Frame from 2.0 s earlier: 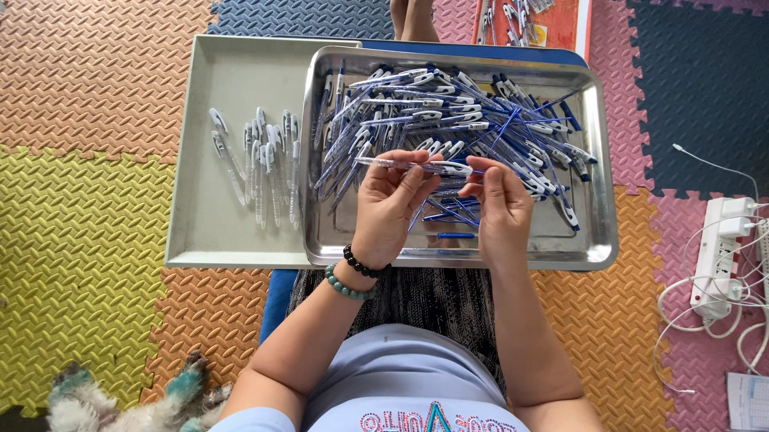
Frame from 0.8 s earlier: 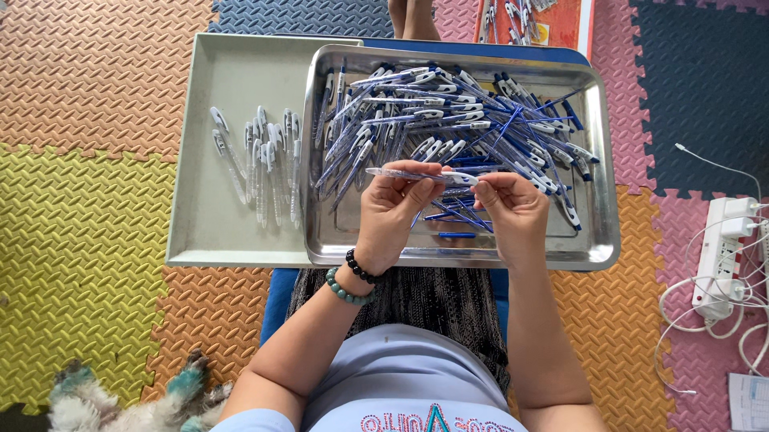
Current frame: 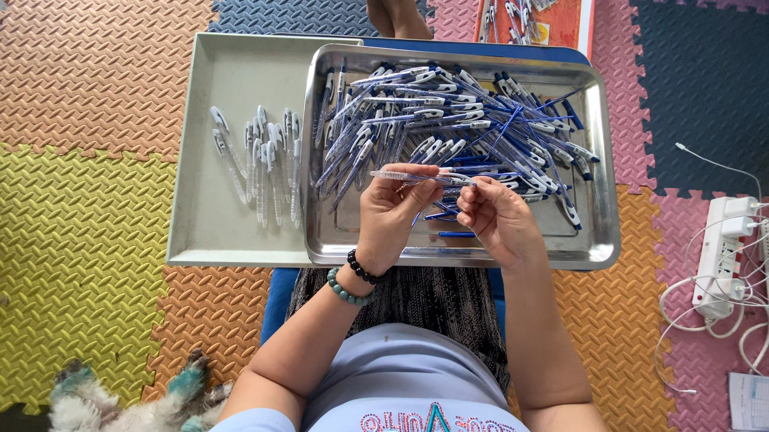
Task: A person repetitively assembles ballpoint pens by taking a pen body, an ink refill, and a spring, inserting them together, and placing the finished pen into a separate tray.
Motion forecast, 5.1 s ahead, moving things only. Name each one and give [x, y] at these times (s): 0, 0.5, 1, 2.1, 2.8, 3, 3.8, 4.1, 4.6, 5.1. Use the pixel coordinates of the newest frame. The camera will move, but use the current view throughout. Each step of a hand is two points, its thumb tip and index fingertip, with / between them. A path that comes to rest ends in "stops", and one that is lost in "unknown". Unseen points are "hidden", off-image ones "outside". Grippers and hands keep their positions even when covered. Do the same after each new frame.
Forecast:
clear pen barrel with white clip: [425, 179] [432, 181] [433, 181] [456, 173] [445, 168] [456, 159] [419, 198] [435, 208] [434, 184] [432, 182]
left hand: [430, 180]/[426, 171] [439, 185]/[434, 176] [444, 185]/[439, 173] [422, 183]/[426, 168] [457, 189]/[461, 174] [457, 186]/[460, 177] [353, 142]/[374, 136] [351, 148]/[370, 143] [413, 189]/[415, 172] [421, 203]/[422, 183]
right hand: [478, 184]/[470, 185] [489, 176]/[482, 175] [483, 179]/[480, 181] [482, 179]/[495, 170] [439, 216]/[457, 123] [509, 144]/[488, 140] [444, 183]/[449, 181] [465, 177]/[464, 183] [437, 182]/[443, 176] [453, 168]/[445, 165]

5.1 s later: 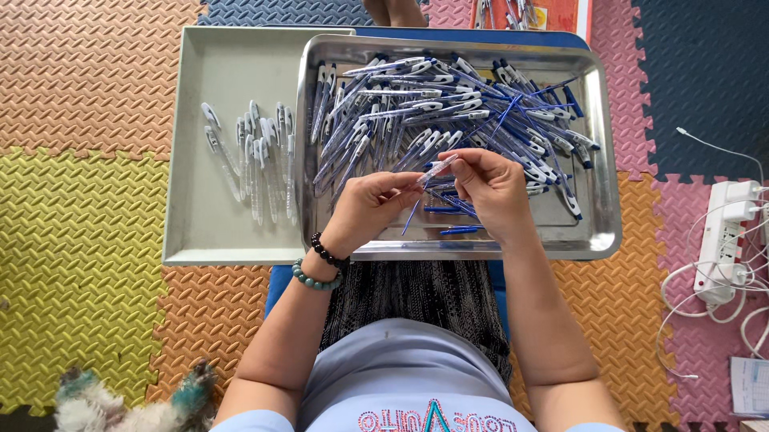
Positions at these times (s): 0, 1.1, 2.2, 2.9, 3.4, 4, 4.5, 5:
clear pen barrel with white clip: [430, 174] [405, 169] [395, 192] [211, 205] [229, 201] [236, 240] stops
blue ink refill: hidden hidden hidden hidden [483, 188] [479, 183] [514, 150] [483, 157]
clear pen with white clip: hidden hidden [348, 168] [348, 168] [348, 168] [366, 164] [381, 161] [424, 170]
left hand: [419, 196]/[420, 176] [401, 172]/[414, 157] [380, 212]/[384, 200] [224, 205]/[221, 197] [271, 200]/[268, 186] [387, 158]/[377, 148] [377, 177]/[375, 134] [432, 187]/[426, 139]
right hand: [451, 160]/[443, 156] [442, 197]/[448, 194] [460, 236]/[464, 215] [473, 197]/[473, 190] [492, 176]/[481, 157] [487, 164]/[476, 149] [479, 151]/[477, 146] [439, 155]/[451, 154]

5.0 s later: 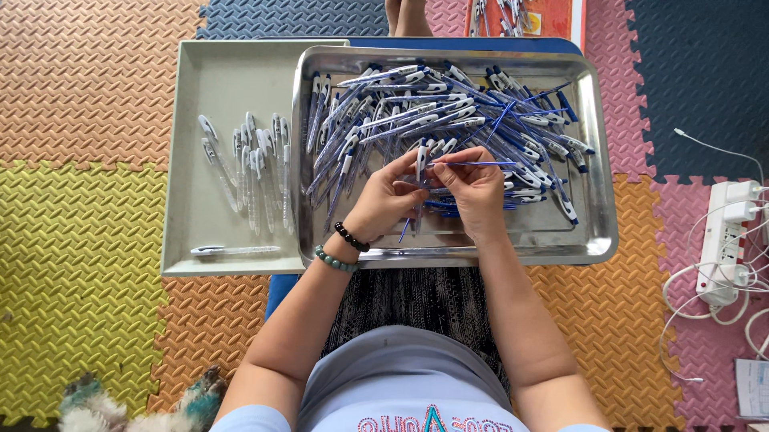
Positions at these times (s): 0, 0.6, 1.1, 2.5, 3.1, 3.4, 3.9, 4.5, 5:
blue ink refill: [478, 163] [466, 182] [466, 183] [523, 143] [488, 164] [497, 161] [487, 162] [466, 169] [504, 150]
clear pen with white clip: [421, 178] [421, 181] [422, 184] [431, 215] [420, 208] [420, 213] [408, 208] [314, 137] hidden
dark blue pen plunger: [423, 142] [422, 141] [423, 142] [471, 152] [448, 152] [450, 172] hidden hidden hidden
left hand: [429, 193]/[422, 146] [430, 191]/[422, 149] [431, 192]/[418, 150] [439, 223]/[446, 187] [423, 202]/[435, 168] [424, 212]/[439, 171] [406, 200]/[420, 153] [321, 163]/[315, 122] [336, 176]/[328, 161]
right hand: [435, 163]/[446, 161] [429, 176]/[440, 174] [425, 176]/[436, 175] [487, 130]/[472, 136] [451, 154]/[444, 170] [454, 155]/[452, 165] [444, 159]/[440, 149] [457, 173]/[461, 154] [475, 155]/[480, 157]

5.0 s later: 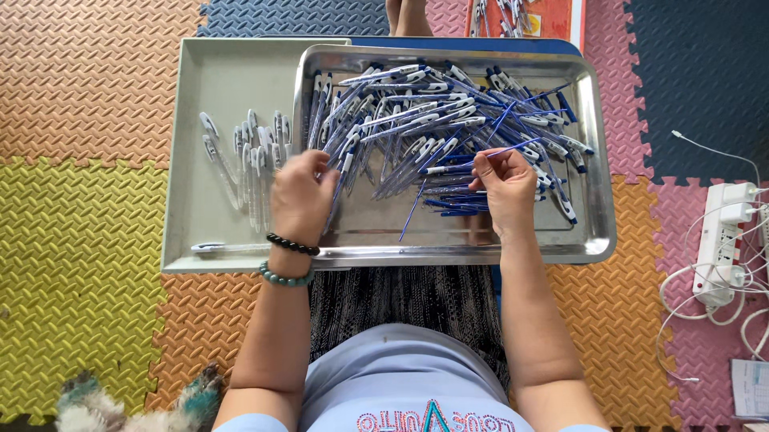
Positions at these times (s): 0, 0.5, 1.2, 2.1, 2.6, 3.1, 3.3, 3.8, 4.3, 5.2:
blue ink refill: [505, 150] [493, 161] [471, 174] [471, 177] [497, 166] [502, 161] [512, 155] [522, 159] [532, 170] [533, 169]
clear pen with white clip: [339, 188] [361, 167] [425, 182] [427, 182] [435, 192] [436, 200] [437, 204] [420, 209] [410, 221] [404, 222]
dark blue pen plunger: hidden hidden [429, 138] [430, 139] [453, 148] [457, 160] [466, 156] [468, 168] hidden hidden
left hand: [337, 174]/[330, 160] [360, 180]/[360, 158] [427, 179]/[431, 156] [430, 180]/[431, 156] [435, 193]/[445, 170] [436, 201]/[448, 178] [438, 205]/[451, 182] [419, 198]/[433, 163] [415, 210]/[444, 184] [440, 195]/[445, 191]
right hand: [476, 155]/[481, 157] [458, 164]/[464, 162] [438, 170]/[453, 170] [436, 169]/[450, 171] [462, 162]/[459, 156] [462, 153]/[455, 157] [481, 139]/[470, 141] [479, 149]/[472, 154] [488, 149]/[487, 153] [484, 154]/[480, 173]

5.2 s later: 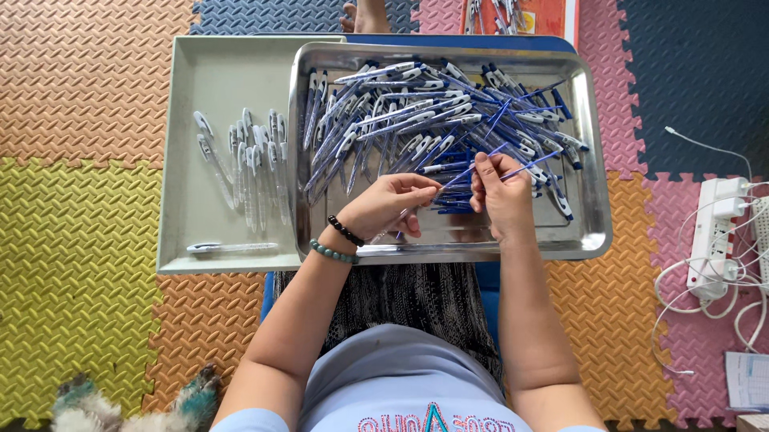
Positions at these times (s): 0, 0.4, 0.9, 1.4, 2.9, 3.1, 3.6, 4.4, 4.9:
blue ink refill: [526, 166] [528, 171] [525, 163] [553, 163] [478, 172] [475, 173] [471, 181] [468, 187] [459, 193]
clear pen with white clip: [399, 220] [366, 182] [261, 168] [262, 190] stops
blue ink refill: [457, 179] [468, 186] [481, 200] [481, 194] hidden hidden hidden hidden hidden
left hand: [435, 192]/[440, 189] [375, 181]/[393, 155] [247, 171]/[244, 138] [409, 166]/[411, 160] [426, 170]/[431, 141] [428, 176]/[430, 146] stops
right hand: [478, 151]/[475, 171] [479, 163]/[491, 168] [490, 166]/[494, 163] [528, 154]/[527, 155] [446, 162]/[456, 163] [444, 162]/[455, 162] [437, 170]/[450, 170] [430, 176]/[440, 177] [427, 177]/[436, 182]

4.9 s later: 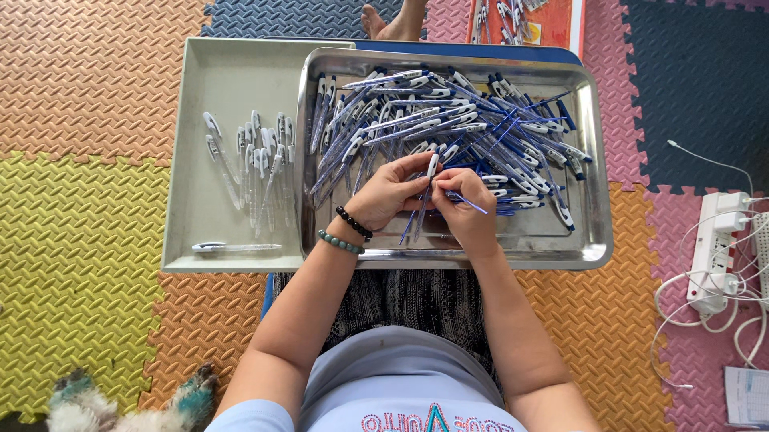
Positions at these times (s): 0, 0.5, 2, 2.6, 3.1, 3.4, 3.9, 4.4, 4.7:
blue ink refill: [463, 199] [476, 193] [507, 179] [501, 181] [501, 182] [503, 181] stops
left hand: [430, 179]/[435, 153] [431, 179]/[438, 152] [442, 213]/[453, 180] stops
right hand: [432, 183]/[440, 188] [440, 182]/[450, 183] [466, 164]/[461, 172] [459, 167]/[454, 169] [461, 166]/[455, 168] [453, 167]/[455, 176] [455, 167]/[461, 180] stops

